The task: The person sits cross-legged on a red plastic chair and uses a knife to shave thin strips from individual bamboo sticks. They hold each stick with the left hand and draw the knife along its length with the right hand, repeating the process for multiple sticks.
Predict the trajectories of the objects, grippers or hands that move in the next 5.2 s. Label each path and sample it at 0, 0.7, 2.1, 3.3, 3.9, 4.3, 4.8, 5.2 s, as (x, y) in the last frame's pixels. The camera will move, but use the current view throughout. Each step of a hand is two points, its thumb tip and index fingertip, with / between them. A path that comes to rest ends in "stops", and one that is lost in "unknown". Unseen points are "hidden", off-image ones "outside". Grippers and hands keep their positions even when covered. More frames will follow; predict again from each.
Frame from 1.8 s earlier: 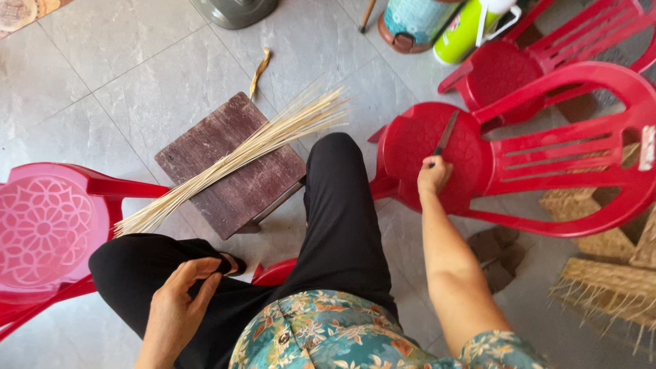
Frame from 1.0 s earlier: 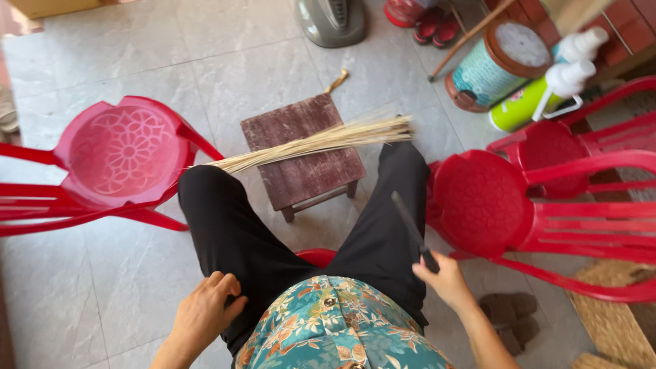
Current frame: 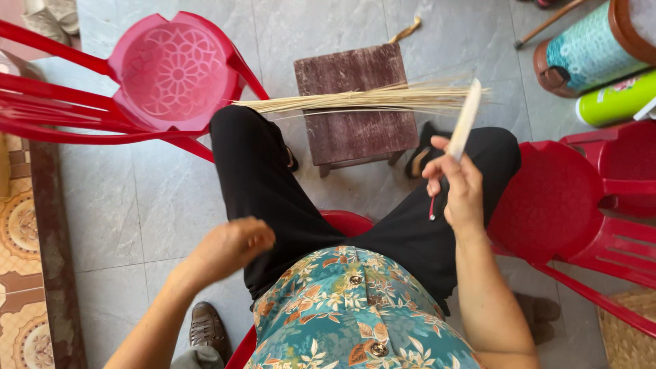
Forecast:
black-handled knife: (456, 150) (431, 137) (431, 162) (440, 210) (481, 210) (544, 220) (391, 225) (480, 220)
single thin bamboo stick: hidden hidden (389, 116) (380, 199) (370, 207) (297, 198) (393, 202) (362, 214)
left hand: (269, 245)/(270, 239) (345, 105)/(343, 104) (344, 145)/(341, 145) (293, 236)/(295, 232) (304, 230)/(308, 225) (263, 224)/(270, 219) (331, 231)/(335, 226) (303, 238)/(307, 232)
right hand: (449, 159)/(436, 147) (430, 130)/(426, 130) (432, 146)/(427, 141) (436, 196)/(435, 171) (483, 194)/(483, 169) (557, 200)/(567, 175) (381, 226)/(377, 198) (484, 198)/(483, 179)

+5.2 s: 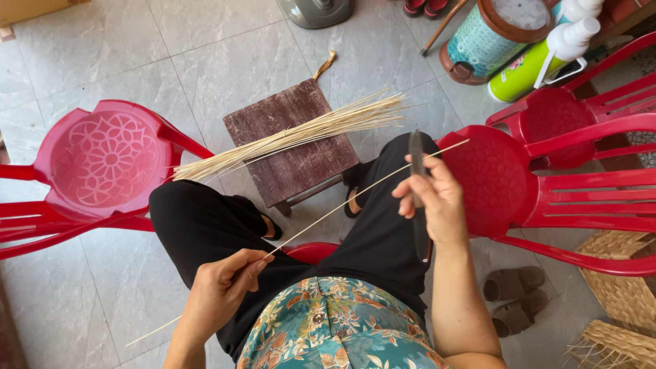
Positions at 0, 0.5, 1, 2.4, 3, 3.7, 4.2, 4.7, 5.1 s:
black-handled knife: (419, 197) (420, 204) (366, 219) (606, 226) (345, 234) (427, 183) (363, 235) (367, 219) (430, 187)
single thin bamboo stick: (313, 223) (278, 221) (333, 209) (297, 175) (309, 212) (294, 224) (295, 213) (317, 202) (271, 230)
left hand: (263, 263)/(267, 257) (248, 255)/(255, 248) (281, 254)/(286, 246) (262, 232)/(266, 219) (281, 246)/(282, 237) (243, 267)/(244, 259) (268, 244)/(269, 235) (265, 254)/(265, 244) (231, 266)/(232, 260)
right hand: (415, 176)/(410, 160) (417, 189)/(411, 159) (356, 212)/(346, 197) (651, 173)/outside (334, 228)/(323, 194) (424, 156)/(433, 125) (341, 231)/(327, 192) (353, 200)/(344, 176) (430, 153)/(427, 129)

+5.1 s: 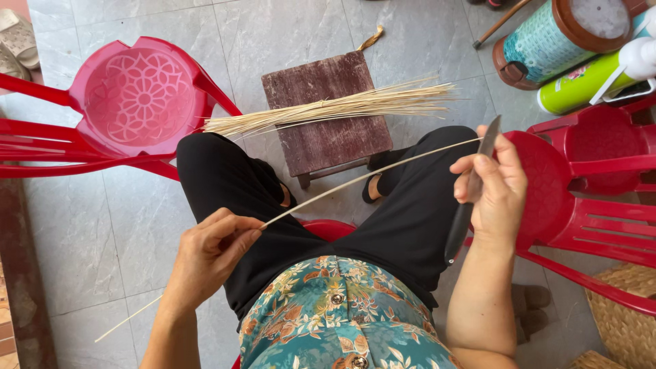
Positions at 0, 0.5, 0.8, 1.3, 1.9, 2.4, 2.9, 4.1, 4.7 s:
black-handled knife: (473, 190) (355, 224) (370, 217) (467, 184) (368, 219) (395, 217) (479, 199) (359, 191) (376, 199)
single thin bamboo stick: (302, 205) (334, 196) (353, 187) (316, 197) (332, 199) (346, 192) (319, 182) (286, 193) (304, 154)
left hand: (257, 234)/(258, 227) (305, 222)/(306, 213) (299, 221)/(300, 214) (249, 232)/(250, 228) (302, 219)/(307, 213) (298, 223)/(300, 221) (256, 214)/(259, 210) (251, 224)/(256, 221) (259, 201)/(266, 199)
right hand: (481, 155)/(482, 129) (350, 225)/(336, 192) (360, 207)/(352, 180) (472, 152)/(474, 128) (357, 220)/(346, 183) (381, 195)/(373, 174) (494, 159)/(499, 134) (345, 168)/(336, 151) (365, 185)/(355, 153)

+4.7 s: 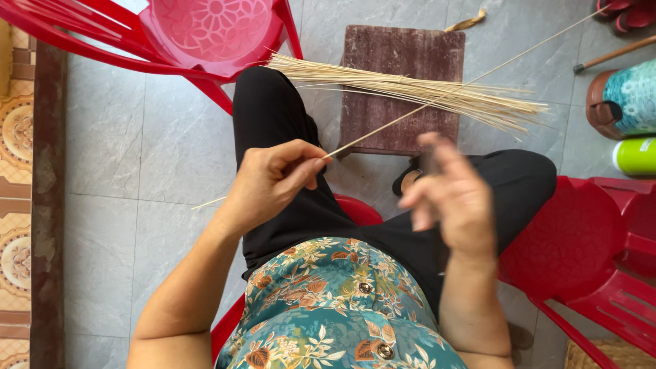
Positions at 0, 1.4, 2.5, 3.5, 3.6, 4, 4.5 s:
black-handled knife: (439, 200) (505, 230) (588, 255) (537, 257) (533, 258) (552, 286) (557, 341)
single thin bamboo stick: (384, 127) (404, 144) (391, 149) (466, 202) (470, 204) (476, 218) (479, 207)
left hand: (319, 162)/(325, 162) (336, 173)/(342, 170) (301, 173)/(307, 171) (336, 194)/(344, 185) (349, 198)/(358, 187) (364, 186)/(369, 183) (412, 185)/(418, 185)
right hand: (434, 182)/(433, 143) (504, 212)/(514, 178) (630, 232)/(649, 209) (565, 232)/(568, 210) (558, 232)/(563, 210) (584, 268)/(591, 248) (590, 325)/(614, 303)

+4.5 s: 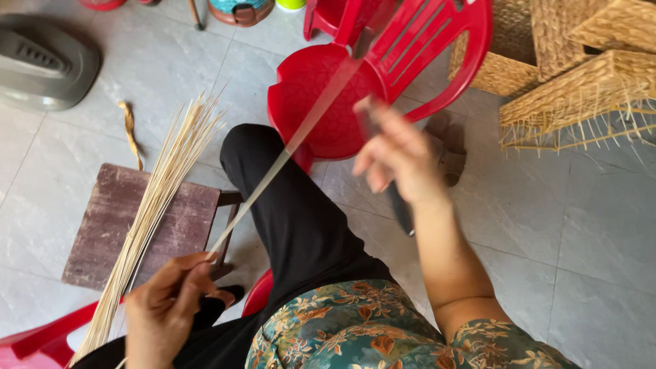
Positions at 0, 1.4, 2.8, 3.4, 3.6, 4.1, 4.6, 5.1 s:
black-handled knife: (388, 172) (426, 166) (443, 156) (331, 210) (380, 169) (374, 182) (309, 201) (380, 132)
single thin bamboo stick: (256, 193) (244, 206) (265, 190) (290, 197) (290, 204) (228, 228) (253, 215) (208, 233)
left hand: (203, 269)/(208, 258) (200, 277)/(208, 269) (221, 270)/(227, 261) (246, 272)/(251, 265) (228, 285)/(232, 276) (197, 297)/(203, 286) (211, 294)/(216, 285) (166, 337)/(174, 325)
right hand: (377, 142)/(367, 107) (420, 130)/(410, 105) (442, 118)/(432, 100) (310, 195)/(293, 186) (366, 143)/(354, 130) (359, 158)/(345, 130) (288, 183)/(272, 171) (371, 95)/(361, 65)

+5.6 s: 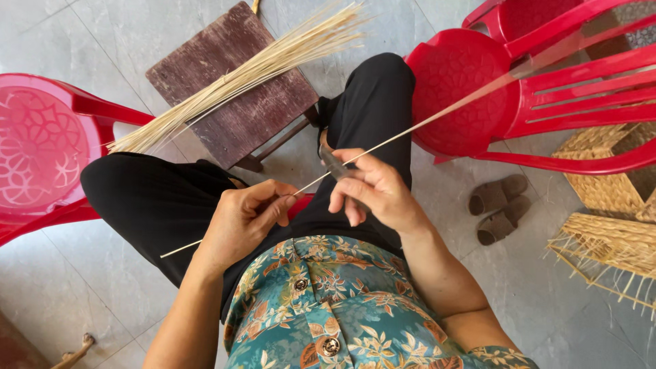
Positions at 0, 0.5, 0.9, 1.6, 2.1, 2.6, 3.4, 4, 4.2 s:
black-handled knife: (354, 190) (441, 169) (512, 161) (419, 169) (532, 155) (343, 221) (333, 176) (336, 169) (382, 142)
single thin bamboo stick: (359, 156) (352, 162) (319, 147) (338, 160) (228, 156) (142, 139) (271, 159) (285, 168) (296, 163)
left hand: (288, 199)/(296, 197) (268, 207)/(275, 202) (245, 201)/(255, 195) (260, 204)/(267, 201) (194, 201)/(204, 194) (122, 141)/(111, 144) (226, 190)/(220, 172) (262, 201)/(267, 195) (252, 215)/(260, 209)
right hand: (344, 181)/(331, 157) (442, 141)/(438, 122) (534, 125)/(546, 95) (415, 141)/(408, 121) (556, 122)/(563, 103) (328, 212)/(305, 194) (315, 156)/(298, 136) (318, 153)/(305, 139) (369, 113)/(361, 98)

